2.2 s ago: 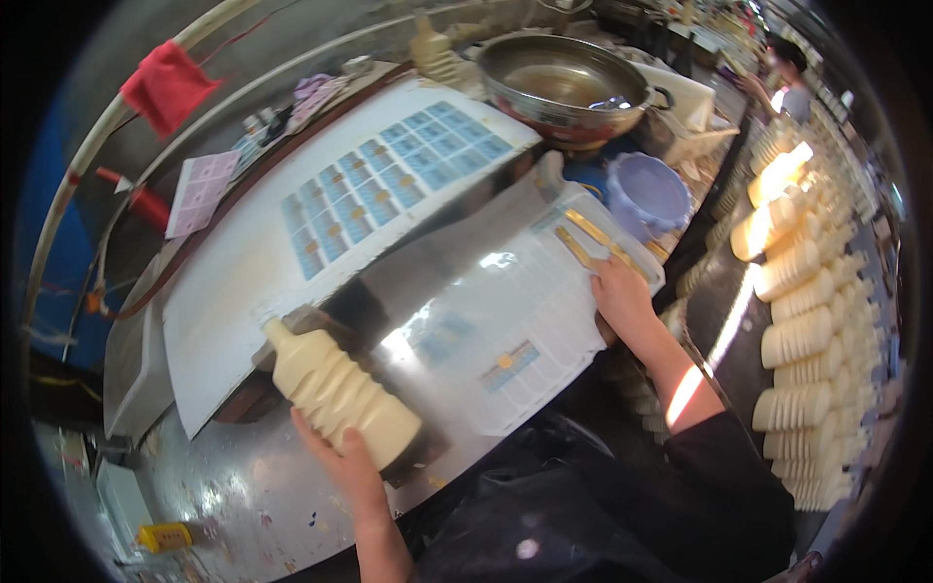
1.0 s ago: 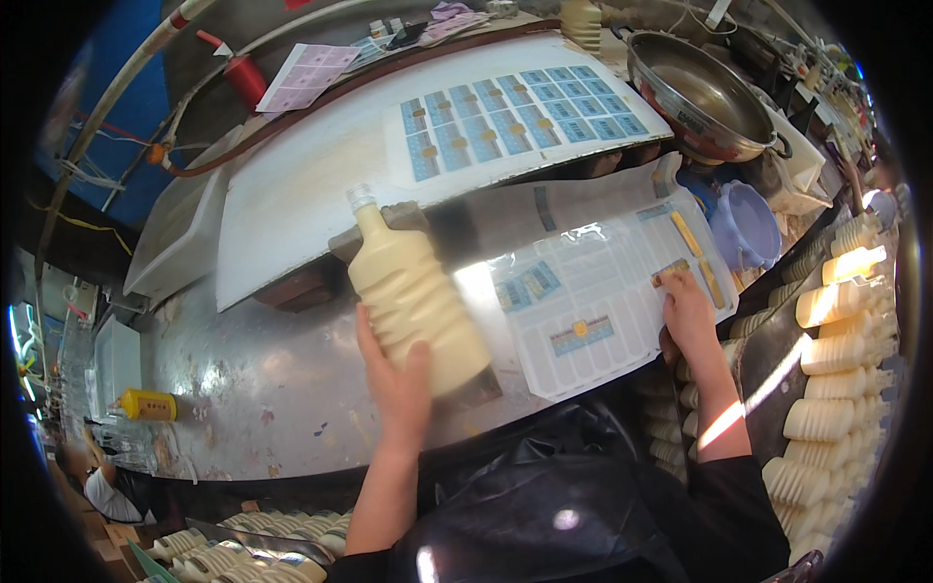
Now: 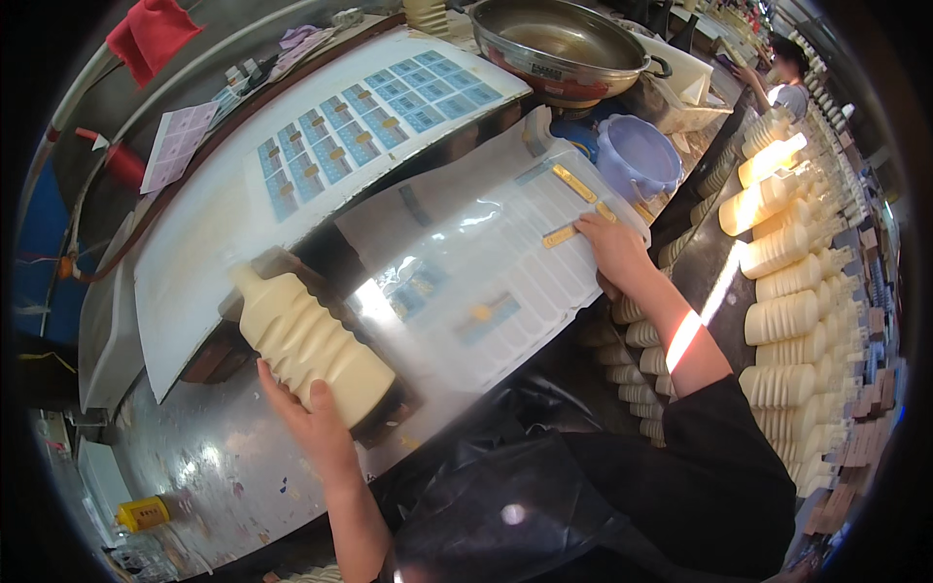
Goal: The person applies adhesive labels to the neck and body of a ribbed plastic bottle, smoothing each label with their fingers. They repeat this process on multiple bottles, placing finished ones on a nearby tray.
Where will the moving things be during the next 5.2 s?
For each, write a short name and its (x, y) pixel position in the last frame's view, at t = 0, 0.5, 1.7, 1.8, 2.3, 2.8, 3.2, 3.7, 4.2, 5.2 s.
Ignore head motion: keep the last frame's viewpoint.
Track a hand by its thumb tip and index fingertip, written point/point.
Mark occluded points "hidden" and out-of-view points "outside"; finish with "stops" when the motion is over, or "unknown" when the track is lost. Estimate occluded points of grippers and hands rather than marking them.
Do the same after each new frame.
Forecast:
gold strip label: (563, 233) (574, 257) (287, 315) stops
flat brown scraper: (608, 286) (611, 317) (361, 326) stops
left hand: (313, 384)/(266, 359) (317, 380)/(265, 358) (259, 330)/(266, 319) (261, 330)/(264, 320) (257, 337)/(263, 321) (257, 338)/(250, 323) (268, 322)/(255, 317) stops
right hand: (596, 238)/(579, 222) (593, 270)/(601, 290) (294, 299)/(312, 302) (296, 296)/(313, 299) (301, 296)/(312, 293) (290, 290)/(291, 279) (292, 304)/(295, 284) (294, 304)/(297, 285) (293, 298)/(295, 285) (290, 294)/(293, 282)

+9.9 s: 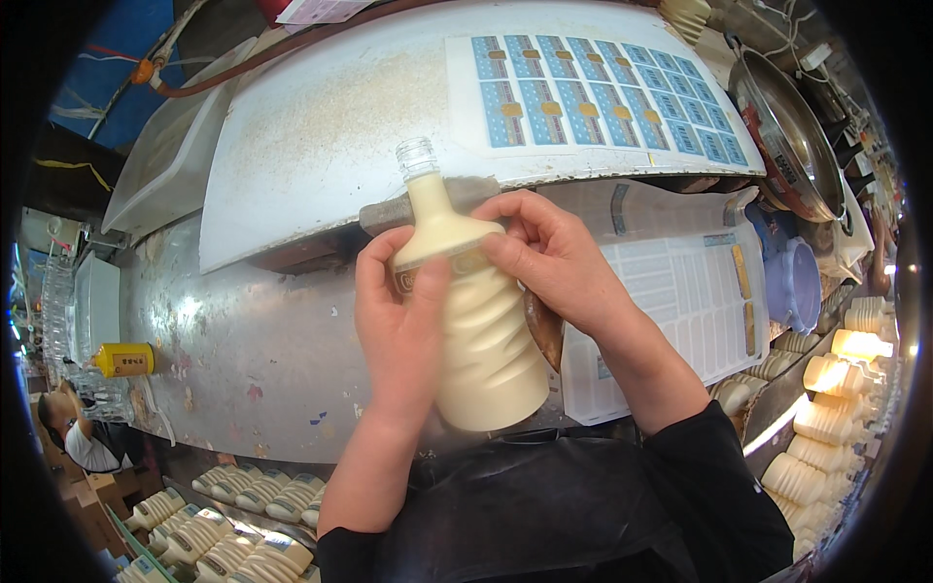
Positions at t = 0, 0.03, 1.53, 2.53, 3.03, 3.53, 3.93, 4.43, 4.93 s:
flat brown scraper: (545, 326) (546, 326) (546, 325) (559, 303) (546, 319) (495, 244) (565, 285) (517, 318) (518, 321)
right hand: (483, 243)/(476, 222) (483, 243)/(477, 223) (484, 244)/(484, 225) (500, 225)/(490, 220) (495, 230)/(488, 225) (514, 233)/(516, 192) (535, 219)/(518, 216) (460, 252)/(492, 222) (462, 253)/(496, 223)

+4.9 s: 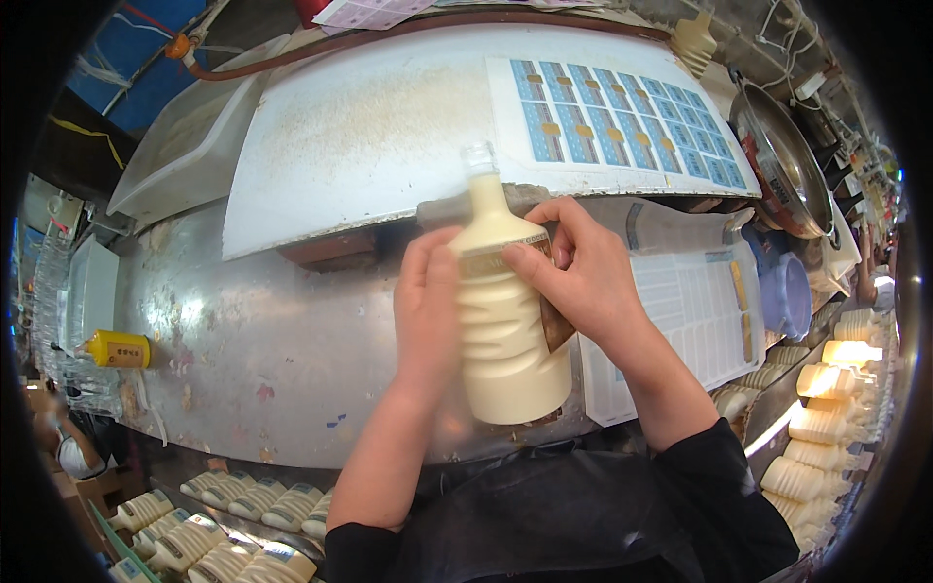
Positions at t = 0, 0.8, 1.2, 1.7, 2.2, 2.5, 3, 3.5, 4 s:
cream ribbed bottle: (506, 310) (507, 310) (510, 313) (509, 312) (511, 314) (509, 314) (509, 313) (509, 314) (508, 284)
flat brown scraper: (555, 318) (560, 316) (564, 317) (561, 317) (582, 221) (509, 269) (531, 223) (494, 296) hidden
left hand: (444, 246)/(458, 236) (425, 252)/(457, 240) (464, 250)/(465, 239) (455, 252)/(461, 241) (459, 250)/(461, 237) (435, 248)/(459, 241) (465, 245)/(465, 240) (458, 249)/(453, 238) (425, 262)/(450, 248)
right hand: (509, 252)/(535, 229) (514, 256)/(539, 231) (521, 253)/(539, 229) (516, 255)/(540, 235) (585, 243)/(583, 219) (536, 310)/(518, 286) (545, 222)/(545, 183) (531, 318)/(511, 293) (480, 350)/(442, 313)

